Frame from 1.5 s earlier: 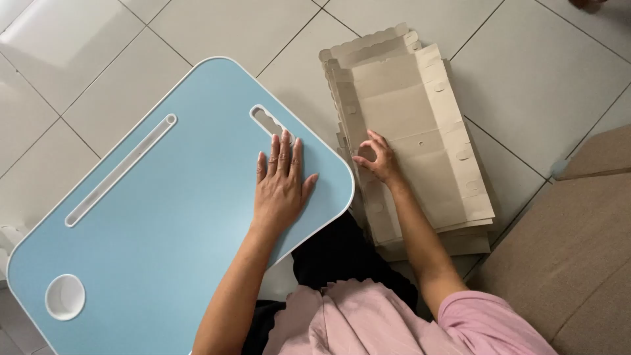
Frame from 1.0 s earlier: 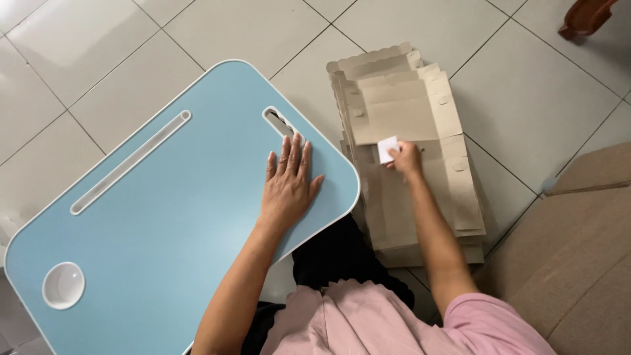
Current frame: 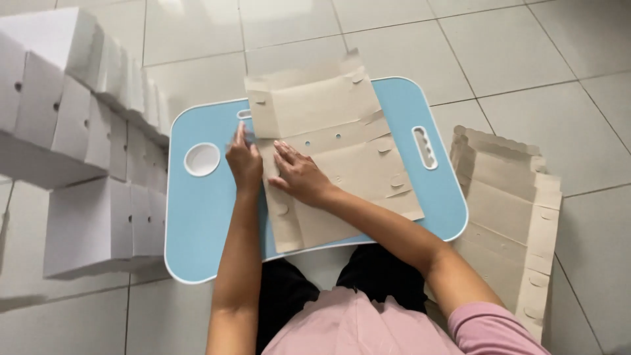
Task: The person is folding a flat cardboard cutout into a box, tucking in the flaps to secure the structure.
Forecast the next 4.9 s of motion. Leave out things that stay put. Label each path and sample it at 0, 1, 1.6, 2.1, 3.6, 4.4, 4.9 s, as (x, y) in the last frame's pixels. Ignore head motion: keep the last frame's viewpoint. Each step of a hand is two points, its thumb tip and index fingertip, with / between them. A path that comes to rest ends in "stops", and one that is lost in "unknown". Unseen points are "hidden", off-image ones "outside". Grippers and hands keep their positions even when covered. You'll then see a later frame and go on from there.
white and tan cardboard box blank: (325, 153) (314, 164) (317, 166) (317, 167) (314, 156) (315, 140) (321, 147)
left hand: (252, 148)/(242, 121) (286, 252)/(285, 239) (333, 258)/(319, 219) (310, 262)/(286, 219) (314, 185)/(315, 157) (333, 165)/(330, 143) (325, 160)/(320, 141)
right hand: (267, 180)/(273, 154) (379, 233)/(374, 222) (331, 248)/(334, 215) (346, 255)/(360, 208) (365, 143)/(367, 132) (317, 92)/(315, 86) (325, 121)/(325, 120)

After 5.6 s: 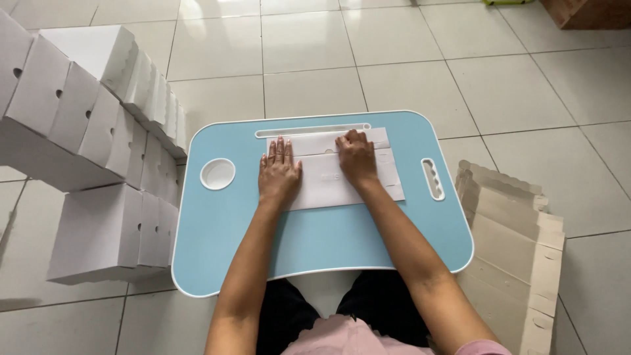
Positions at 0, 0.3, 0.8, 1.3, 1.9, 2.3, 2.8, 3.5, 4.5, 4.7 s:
left hand: (301, 164)/(289, 144) (299, 165)/(287, 144) (320, 161)/(312, 139) (292, 160)/(269, 142) (288, 161)/(265, 141) (349, 178)/(341, 155) (297, 165)/(280, 145) (306, 171)/(299, 147) (286, 171)/(274, 150) (328, 185)/(326, 161)
right hand: (340, 141)/(340, 144) (300, 166)/(299, 148) (350, 146)/(368, 130) (348, 149)/(362, 133) (341, 158)/(344, 140) (347, 157)/(352, 139) (306, 172)/(308, 152) (340, 132)/(352, 116) (354, 174)/(362, 152) (356, 172)/(366, 152)

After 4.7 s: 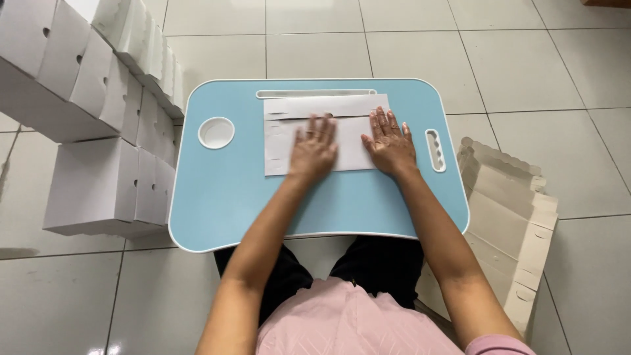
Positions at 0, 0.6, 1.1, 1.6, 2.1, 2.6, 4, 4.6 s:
white and tan cardboard box blank: (330, 134) (328, 133) (328, 133) (328, 132) (328, 131) (336, 164) stops
left hand: (333, 147)/(332, 122) (289, 141)/(277, 119) (289, 140)/(278, 117) (295, 140)/(280, 111) (281, 140)/(285, 126) (310, 238)/(308, 221) (274, 235)/(275, 233) (337, 254)/(342, 228)
right hand: (362, 135)/(373, 116) (343, 143)/(347, 122) (345, 137)/(357, 116) (353, 138)/(360, 108) (383, 130)/(386, 130) (363, 236)/(362, 215) (408, 225)/(405, 216) (371, 229)/(365, 208)

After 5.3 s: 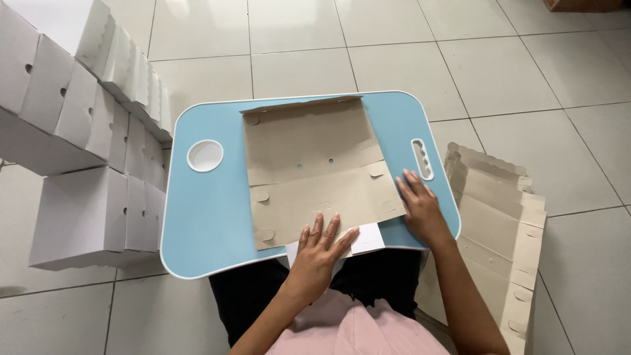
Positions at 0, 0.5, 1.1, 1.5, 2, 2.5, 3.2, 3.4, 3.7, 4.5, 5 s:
left hand: (326, 257)/(354, 229) (329, 259)/(355, 232) (239, 218)/(232, 194) (276, 193)/(267, 165) (333, 197)/(330, 172) (333, 194)/(330, 170) (248, 126)/(242, 104) (274, 127)/(277, 108) (278, 131)/(251, 101) (287, 116)/(271, 94) (301, 255)/(284, 210)
right hand: (404, 201)/(397, 178) (347, 169)/(343, 149) (319, 192)/(328, 163) (318, 192)/(326, 163) (366, 138)/(368, 125) (347, 103)/(339, 92) (329, 118)/(324, 104) (333, 117)/(325, 104) (329, 110)/(354, 84) (332, 95)/(333, 84) (378, 253)/(380, 207)

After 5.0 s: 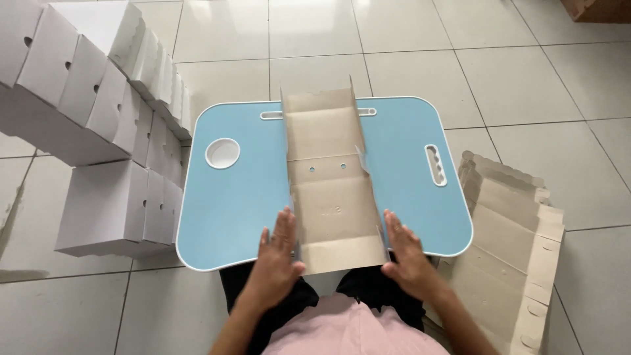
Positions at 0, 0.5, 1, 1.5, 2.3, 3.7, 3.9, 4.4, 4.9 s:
white and tan cardboard box blank: (329, 178) (327, 180) (326, 184) (321, 189) (315, 187) (301, 183) (299, 181) (302, 182) (312, 183)
left hand: (308, 264)/(292, 217) (334, 275)/(321, 236) (303, 264)/(300, 242) (281, 254)/(279, 255) (259, 247)/(256, 221) (328, 268)/(329, 240) (330, 264)/(333, 247) (335, 259)/(334, 244) (343, 255)/(344, 240)
right hand: (386, 265)/(389, 218) (352, 274)/(354, 242) (378, 258)/(374, 243) (377, 247)/(385, 254) (365, 248)/(359, 233) (342, 250)/(346, 229) (344, 251)/(343, 231) (344, 248)/(351, 219) (362, 237)/(362, 240)

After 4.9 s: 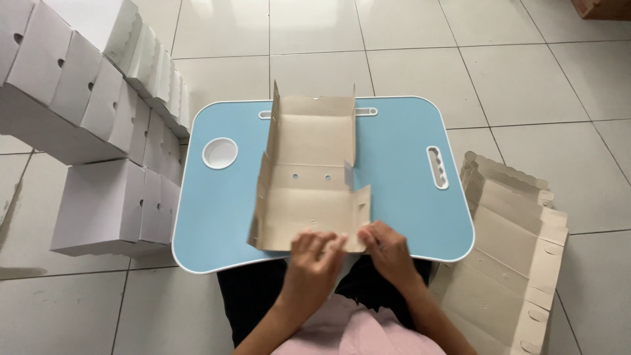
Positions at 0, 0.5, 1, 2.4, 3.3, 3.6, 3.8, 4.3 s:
white and tan cardboard box blank: (312, 178) (351, 174) (350, 177) (342, 178) (337, 175) (338, 172) (333, 167) (313, 150)
left hand: (342, 251)/(343, 236) (327, 239)/(327, 231) (330, 257)/(331, 249) (320, 252)/(304, 225) (316, 244)/(296, 220) (306, 231)/(277, 204) (299, 234)/(293, 193) (339, 140)/(330, 118)
right hand: (361, 234)/(362, 236) (370, 237)/(375, 220) (355, 261)/(349, 248) (337, 260)/(329, 239) (323, 261)/(316, 242) (352, 215)/(344, 205) (404, 163)/(403, 172) (355, 150)/(362, 169)

